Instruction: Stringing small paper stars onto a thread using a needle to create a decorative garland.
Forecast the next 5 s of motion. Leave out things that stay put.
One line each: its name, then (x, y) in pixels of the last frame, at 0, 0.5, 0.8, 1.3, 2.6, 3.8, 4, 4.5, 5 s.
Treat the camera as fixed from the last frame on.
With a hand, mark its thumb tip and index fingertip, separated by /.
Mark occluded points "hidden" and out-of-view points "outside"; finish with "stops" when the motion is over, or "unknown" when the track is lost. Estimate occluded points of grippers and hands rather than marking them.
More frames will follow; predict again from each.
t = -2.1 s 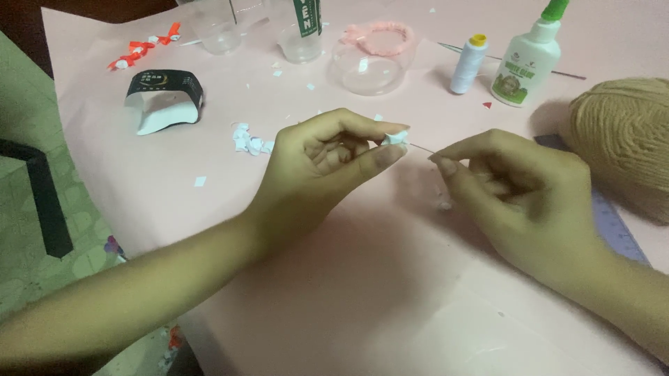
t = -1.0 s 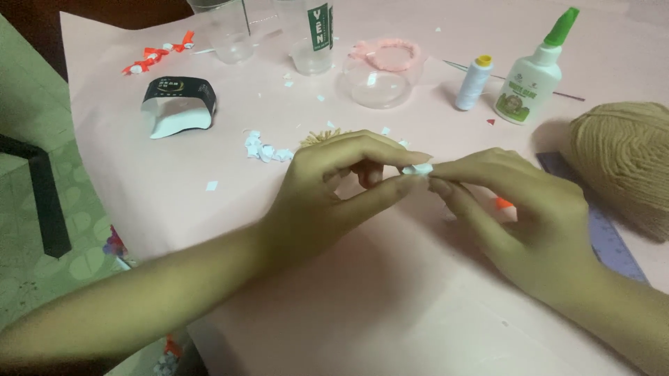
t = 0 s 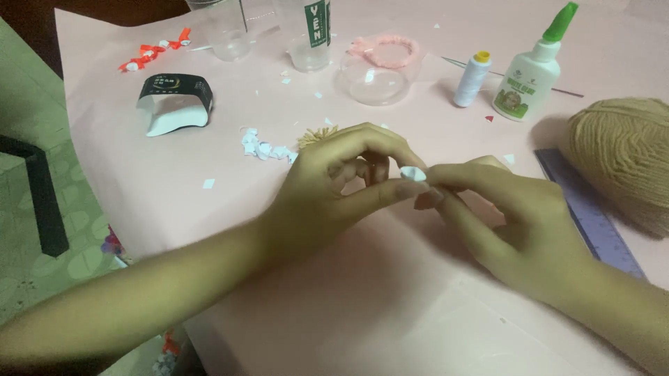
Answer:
small white paper star: (413, 173) (393, 142) (396, 154) (401, 159) (405, 174) (364, 233) (362, 235) (362, 232) (363, 229)
sewing needle: hidden (424, 160) (432, 159) (436, 168) (440, 164) hidden hidden (387, 230) (388, 227)
left hand: (413, 185)/(416, 173) (400, 157)/(396, 139) (402, 169)/(405, 148) (408, 172)/(411, 160) (408, 187)/(416, 171) (367, 242)/(372, 238) (365, 245)/(371, 238) (367, 242)/(371, 237) (366, 240)/(377, 233)
right hand: (439, 196)/(421, 182) (451, 171)/(438, 163) (456, 162)/(445, 155) (450, 168)/(445, 192) (447, 168)/(437, 169) (418, 215)/(407, 212) (410, 224)/(400, 215) (398, 229)/(393, 222) (399, 219)/(396, 227)

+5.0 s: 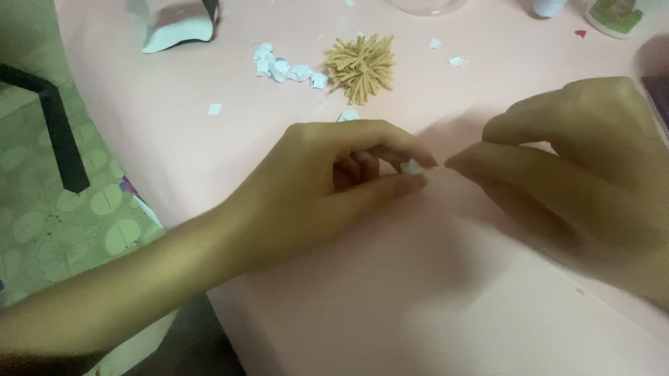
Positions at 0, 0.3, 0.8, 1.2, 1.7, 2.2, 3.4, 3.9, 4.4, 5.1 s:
sewing needle: (444, 166) (444, 164) (445, 163) (445, 160) (445, 160) (446, 157) (449, 153) (446, 157) (451, 147) (452, 148)
left hand: (416, 181)/(430, 173) (412, 176)/(431, 163) (415, 180)/(436, 161) (415, 178)/(432, 163) (420, 178)/(428, 168) (417, 177)/(428, 162) (417, 174)/(428, 154) stops
right hand: (461, 156)/(455, 167) (461, 160)/(458, 157) (465, 153)/(452, 152) (465, 155)/(461, 152) (464, 153)/(459, 146) (461, 153)/(457, 147) (461, 146)/(469, 150) (457, 149)/(472, 161) (467, 143)/(469, 153) (469, 144)/(475, 157)

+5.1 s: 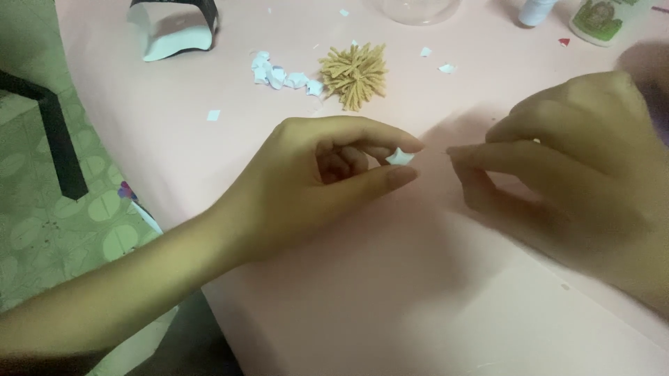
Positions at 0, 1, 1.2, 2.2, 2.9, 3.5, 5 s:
left hand: (406, 175)/(417, 158) (407, 178)/(413, 165) (406, 180)/(421, 158) (407, 189)/(431, 159) (410, 178)/(424, 163) (411, 179)/(427, 159) (410, 185)/(422, 167)
right hand: (458, 148)/(463, 160) (454, 154)/(452, 156) (453, 161)/(453, 162) (456, 156)/(454, 164) (463, 160)/(456, 163) (465, 163)/(455, 153) (470, 170)/(450, 159)

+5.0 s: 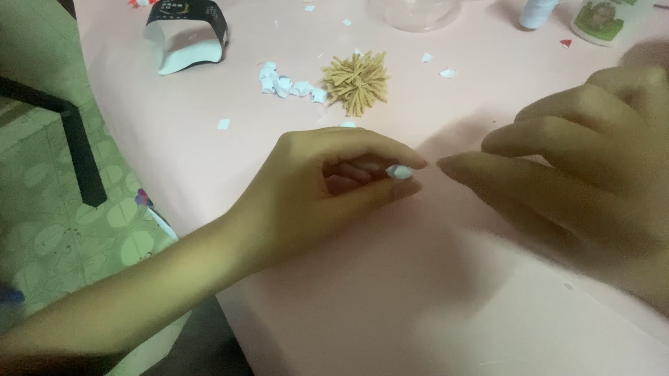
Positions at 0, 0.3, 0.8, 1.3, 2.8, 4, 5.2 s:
small white paper star: (399, 171) (398, 172) (398, 170) (396, 168) (398, 169) (426, 90) (424, 131)
sewing needle: (434, 164) (433, 165) (432, 164) (430, 164) (429, 167) (445, 112) (431, 144)
left hand: (410, 187)/(421, 170) (410, 187)/(421, 170) (410, 185)/(419, 171) (410, 181)/(419, 172) (411, 184)/(423, 172) (431, 111)/(449, 79) (415, 147)/(431, 132)
right hand: (469, 172)/(449, 162) (465, 169)/(449, 163) (466, 173)/(446, 166) (468, 173)/(446, 169) (462, 155)/(442, 172) (483, 144)/(450, 120) (469, 166)/(440, 155)

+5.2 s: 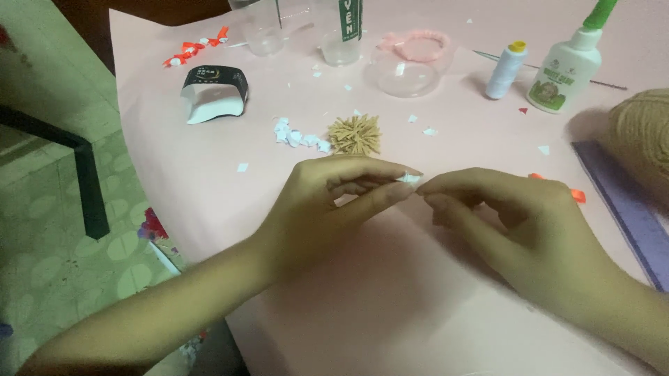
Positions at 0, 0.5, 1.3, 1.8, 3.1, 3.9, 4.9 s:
small white paper star: (409, 179) (412, 184) (416, 190) (416, 188) (409, 185) (391, 157) (401, 174)
sewing needle: (416, 188) hidden hidden hidden hidden (420, 181) (440, 180)
left hand: (402, 191)/(415, 179) (404, 195)/(419, 184) (407, 201)/(426, 186) (411, 209)/(419, 183) (405, 200)/(413, 183) (390, 171)/(398, 158) (396, 177)/(408, 165)
right hand: (446, 206)/(424, 197) (448, 206)/(428, 202) (447, 206)/(431, 199) (449, 201)/(435, 196) (447, 205)/(430, 197) (449, 201)/(434, 192) (453, 180)/(420, 179)

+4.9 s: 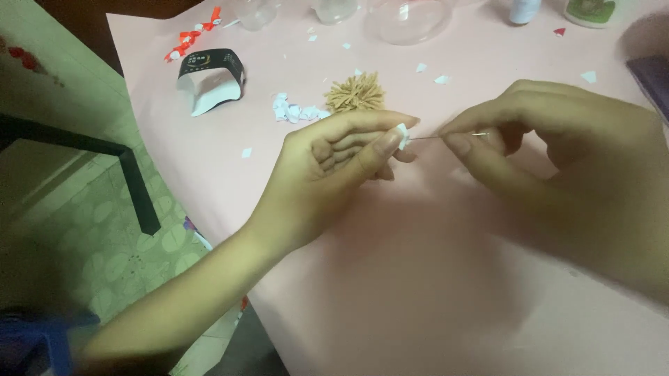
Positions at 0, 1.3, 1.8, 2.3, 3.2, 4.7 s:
right hand: (464, 134)/(423, 139) (475, 134)/(436, 139) (479, 136)/(440, 143) (476, 141)/(439, 147) (472, 132)/(443, 140) (474, 135)/(434, 141)

